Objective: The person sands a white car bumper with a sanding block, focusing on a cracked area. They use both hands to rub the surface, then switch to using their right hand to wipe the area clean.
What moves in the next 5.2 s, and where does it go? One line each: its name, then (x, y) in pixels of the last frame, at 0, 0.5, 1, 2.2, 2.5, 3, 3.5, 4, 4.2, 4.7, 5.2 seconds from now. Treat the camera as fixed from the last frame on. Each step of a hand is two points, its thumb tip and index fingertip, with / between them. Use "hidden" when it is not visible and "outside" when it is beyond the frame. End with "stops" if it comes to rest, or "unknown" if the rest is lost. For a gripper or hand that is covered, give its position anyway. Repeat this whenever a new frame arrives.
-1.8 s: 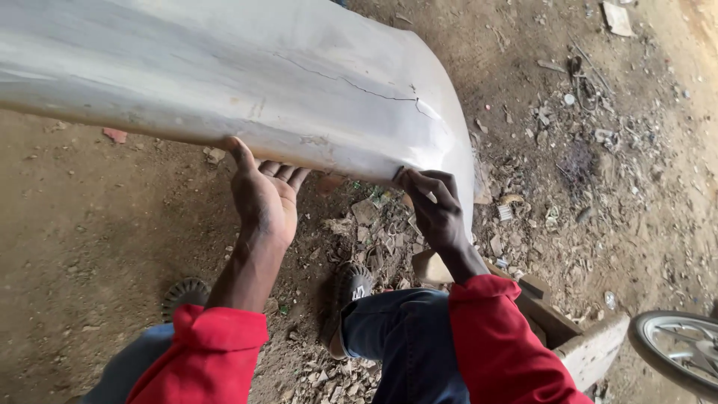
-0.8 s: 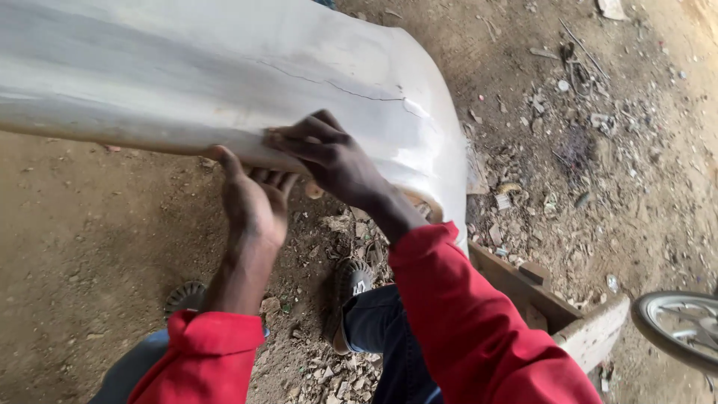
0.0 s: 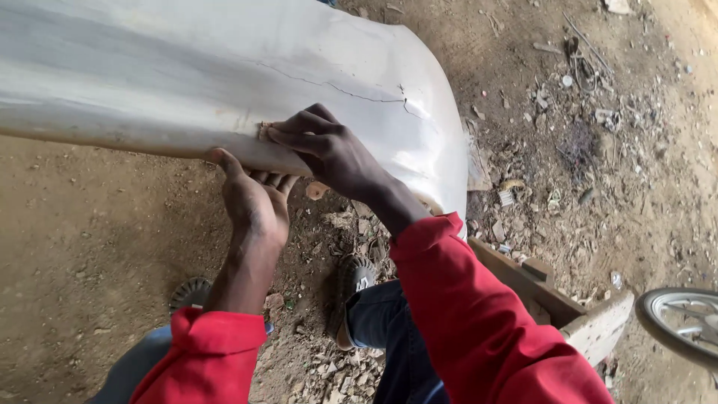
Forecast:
white cracked car bumper: (230, 79) (218, 71) (229, 77) (218, 74) (232, 77) (224, 62) (233, 64) (234, 66) (236, 68) (234, 69) (239, 79)
small brown folded sandpaper block: (267, 132) (345, 147) (349, 147) (242, 138) (298, 143) (347, 137) (377, 124) (393, 123) (351, 131) (353, 133) (394, 120)
left hand: (212, 146)/(249, 144) (210, 140)/(251, 147) (209, 139)/(251, 146) (205, 144)/(255, 140) (214, 144)/(257, 140) (206, 131)/(249, 135) (215, 135)/(252, 132) (216, 134)/(256, 131) (218, 134)/(256, 129) (220, 135)/(256, 131) (223, 138)/(259, 131)
right hand: (283, 147)/(271, 139) (355, 161)/(344, 154) (359, 160)/(351, 153) (251, 158)/(243, 148) (313, 157)/(297, 146) (355, 161)/(358, 132) (391, 141)/(385, 125) (397, 150)/(404, 125) (346, 163)/(355, 134) (354, 157)/(361, 140) (391, 142)/(403, 126)

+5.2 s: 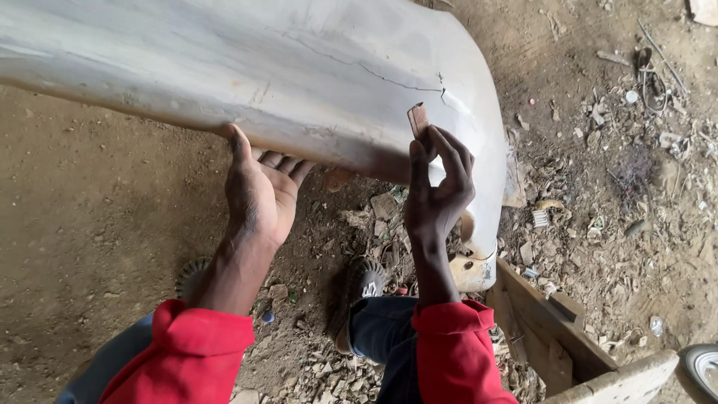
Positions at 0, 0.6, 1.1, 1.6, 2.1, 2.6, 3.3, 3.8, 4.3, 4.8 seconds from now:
white cracked car bumper: (252, 58) (251, 58) (249, 53) (258, 65) (255, 60) (260, 57) (244, 45) (221, 43) (214, 44) (223, 38)
small brown folded sandpaper block: (418, 120) (413, 120) (461, 120) (506, 135) (498, 132) (489, 128) (398, 110) (354, 81) (395, 84) (309, 43)
left hand: (225, 120)/(272, 118) (221, 115)/(271, 116) (222, 124)/(269, 125) (222, 143)/(259, 143) (220, 143)/(267, 133) (221, 138)/(254, 138) (217, 128)/(261, 137) (211, 131)/(263, 144) (213, 133)/(269, 148) (238, 135)/(274, 146)
right hand: (412, 144)/(427, 129) (407, 143)/(423, 127) (454, 140)/(466, 132) (499, 154)/(507, 149) (492, 153)/(499, 148) (480, 149)/(493, 139) (405, 130)/(408, 120) (366, 99)/(359, 87) (403, 102)/(398, 90) (312, 58)/(304, 51)

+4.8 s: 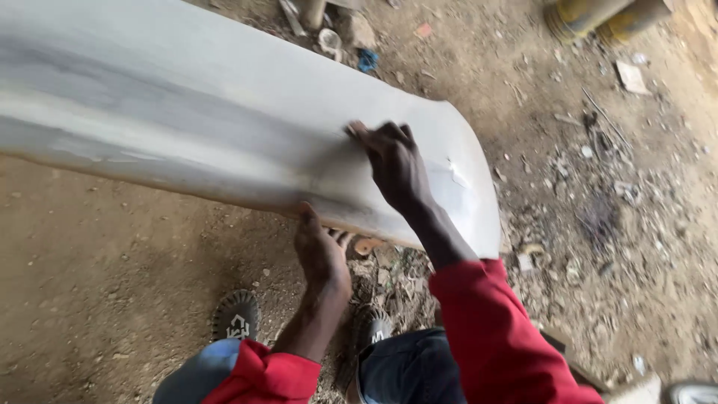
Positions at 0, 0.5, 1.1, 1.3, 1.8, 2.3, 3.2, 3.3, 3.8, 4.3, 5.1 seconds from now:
white cracked car bumper: (286, 126) (282, 124) (282, 121) (281, 125) (277, 126) (280, 120) (287, 133) (290, 130) (295, 138) (291, 135) (281, 133)
small brown folded sandpaper block: (357, 130) (361, 121) (364, 108) (363, 131) (367, 122) (360, 129) (348, 144) (352, 116) (350, 124) (347, 133) hidden
left hand: (299, 203)/(317, 208) (304, 203)/(324, 205) (301, 202)/(321, 205) (301, 203)/(320, 204) (299, 197)/(318, 201) (300, 185)/(319, 192) (299, 184)/(327, 189) (301, 196)/(322, 186) (300, 199)/(322, 188) (302, 199)/(324, 189) (300, 207)/(314, 206)
right hand: (359, 141)/(352, 136) (366, 134)/(362, 134) (363, 128)/(357, 102) (361, 162)/(361, 131) (364, 151)/(364, 119) (353, 143)/(361, 116) (325, 176)/(342, 144) (334, 140)/(350, 111) (334, 164)/(352, 128) (327, 163)/(346, 129) (344, 67)/(353, 85)

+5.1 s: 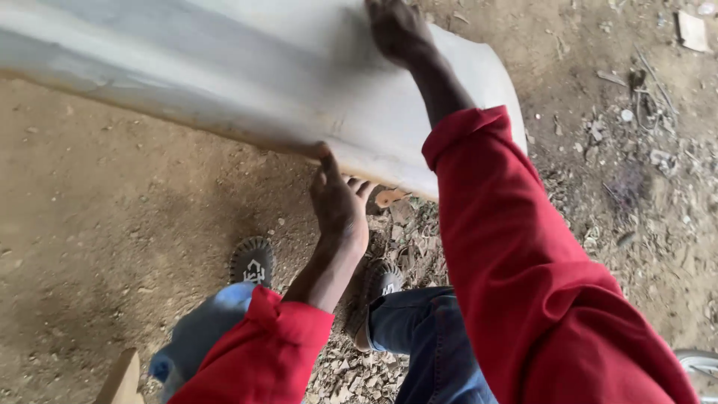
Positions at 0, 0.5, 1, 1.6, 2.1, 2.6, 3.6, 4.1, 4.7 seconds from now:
small brown folded sandpaper block: hidden hidden hidden (389, 75) hidden hidden (414, 81) hidden hidden
left hand: (320, 153)/(333, 155) (321, 148)/(326, 151) (319, 144)/(335, 153) (326, 153)/(335, 152) (319, 138)/(332, 154) (323, 150)/(331, 156) (317, 142)/(335, 153) (318, 150)/(335, 160) (325, 155)/(328, 160)
right hand: outside/(379, 21) (365, 13)/(378, 2) (355, 80)/(367, 61) (379, 102)/(389, 69) (377, 81)/(386, 54) (390, 17)/outside (405, 111)/(411, 80) (400, 101)/(402, 65) (356, 47)/(345, 5)

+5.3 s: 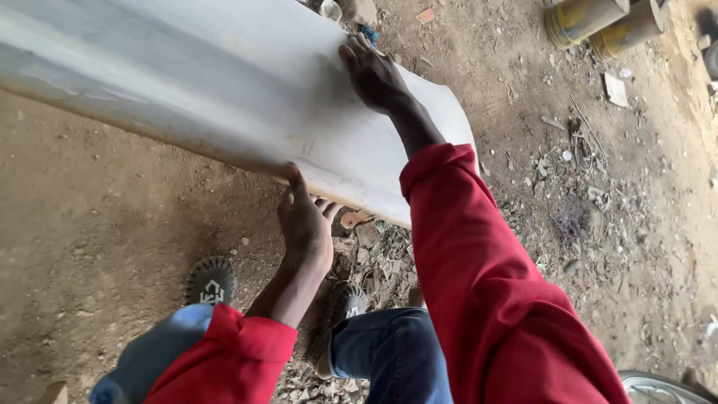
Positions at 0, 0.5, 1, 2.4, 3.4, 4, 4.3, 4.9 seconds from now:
white cracked car bumper: (278, 90) (276, 95) (275, 92) (276, 88) (273, 83) (251, 71) (277, 81) (291, 85)
left hand: (287, 171)/(298, 180) (289, 170)/(301, 180) (291, 163)/(306, 175) (294, 164)/(308, 176) (291, 158)/(303, 175) (303, 163)/(320, 174) (291, 164)/(313, 178) (291, 165)/(301, 174)
right hand: (342, 46)/(343, 40) (381, 107)/(384, 83) (390, 154)/(396, 120) (385, 161)/(390, 129) (368, 82)/(366, 61) (388, 143)/(390, 117) (370, 86)/(375, 73) (368, 88)/(383, 73)

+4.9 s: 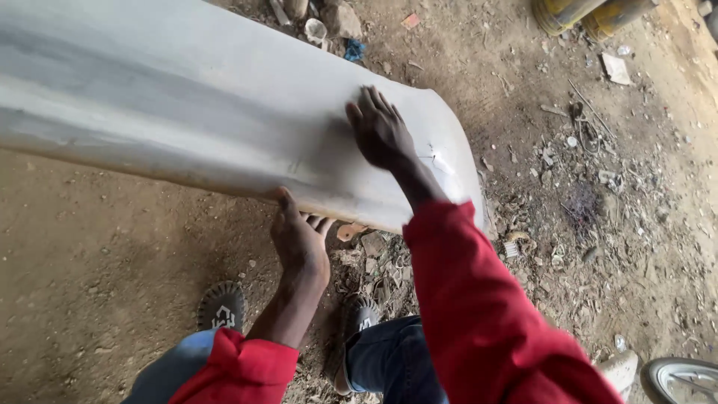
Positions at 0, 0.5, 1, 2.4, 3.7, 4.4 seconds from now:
white cracked car bumper: (267, 112) (262, 113) (265, 113) (287, 126) (287, 123) (275, 124)
small brown folded sandpaper block: hidden hidden hidden (380, 151) (381, 148) (357, 108)
left hand: (275, 191)/(290, 197) (273, 188)/(291, 191) (272, 188)/(291, 192) (297, 185)/(297, 189) (306, 181)/(298, 188) (299, 194)/(293, 195)
right hand: (346, 105)/(361, 88) (349, 152)/(365, 123) (352, 144)/(362, 116) (341, 190)/(372, 156) (345, 185)/(373, 154) (336, 130)/(349, 106)

